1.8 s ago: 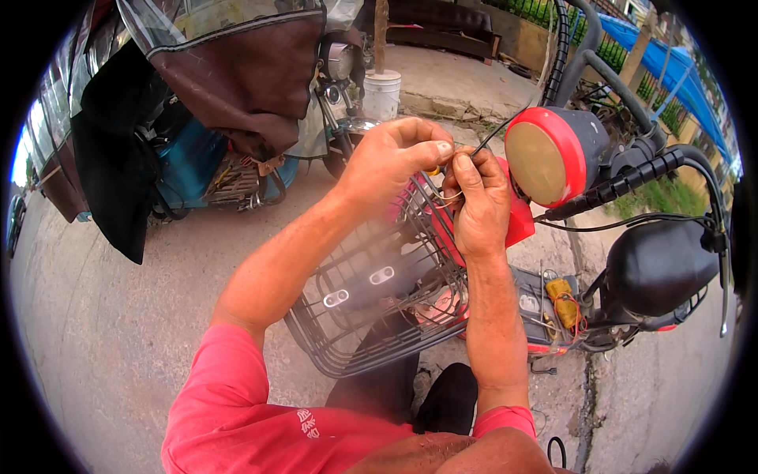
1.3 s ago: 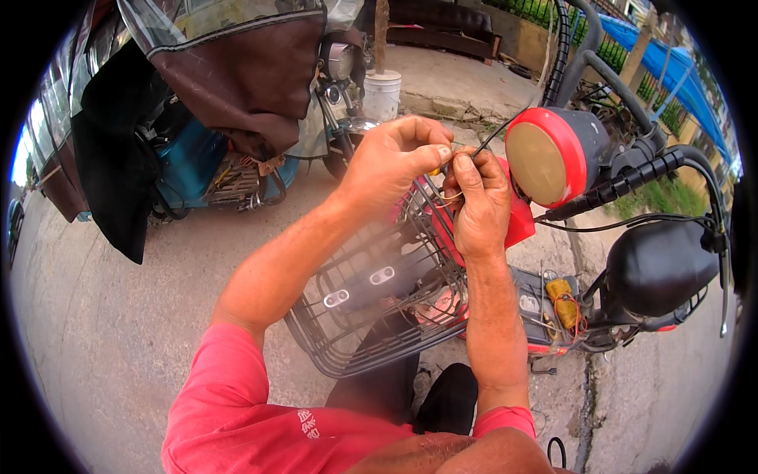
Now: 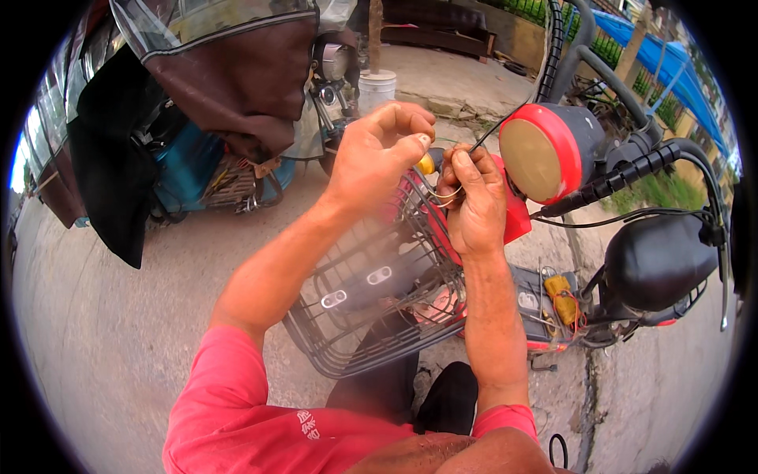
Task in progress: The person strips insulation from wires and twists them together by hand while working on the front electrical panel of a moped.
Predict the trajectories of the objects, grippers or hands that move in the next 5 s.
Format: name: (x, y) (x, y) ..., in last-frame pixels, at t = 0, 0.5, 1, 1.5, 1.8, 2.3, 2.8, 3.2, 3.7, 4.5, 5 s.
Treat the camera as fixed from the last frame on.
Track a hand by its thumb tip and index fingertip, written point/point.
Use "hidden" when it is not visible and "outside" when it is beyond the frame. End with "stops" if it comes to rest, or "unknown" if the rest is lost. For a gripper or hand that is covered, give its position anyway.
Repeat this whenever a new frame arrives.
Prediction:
left hand: (422, 143)/(427, 139) (428, 153)/(431, 142) (431, 157)/(434, 144) (433, 159)/(432, 156) (428, 159)/(429, 164) (433, 159)/(432, 161) (429, 163)/(434, 152) (428, 163)/(435, 152) (431, 168)/(436, 157) (439, 162)/(440, 158) (433, 163)/(434, 155)

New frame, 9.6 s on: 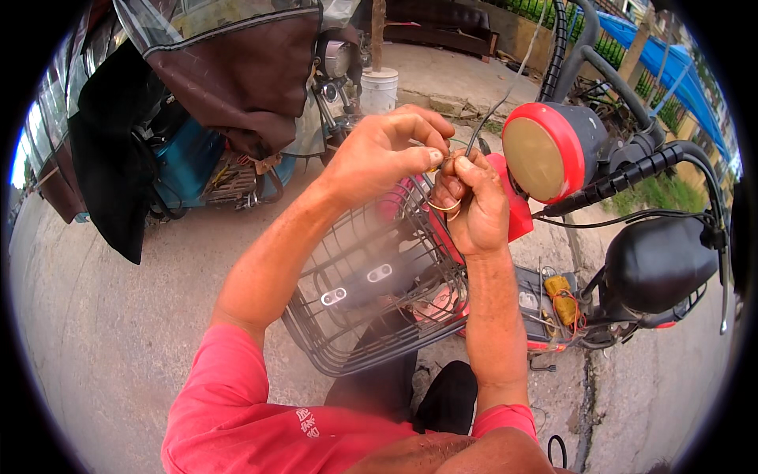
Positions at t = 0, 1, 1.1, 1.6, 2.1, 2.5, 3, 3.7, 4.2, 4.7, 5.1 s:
left hand: (435, 156)/(439, 158) (441, 146)/(447, 149) (440, 148)/(445, 150) (446, 158)/(447, 156) (444, 154)/(446, 154) (444, 158)/(448, 150) (438, 162)/(444, 153) (421, 147)/(427, 143) (430, 156)/(440, 150) (439, 159)/(441, 157) (438, 153)/(446, 149)

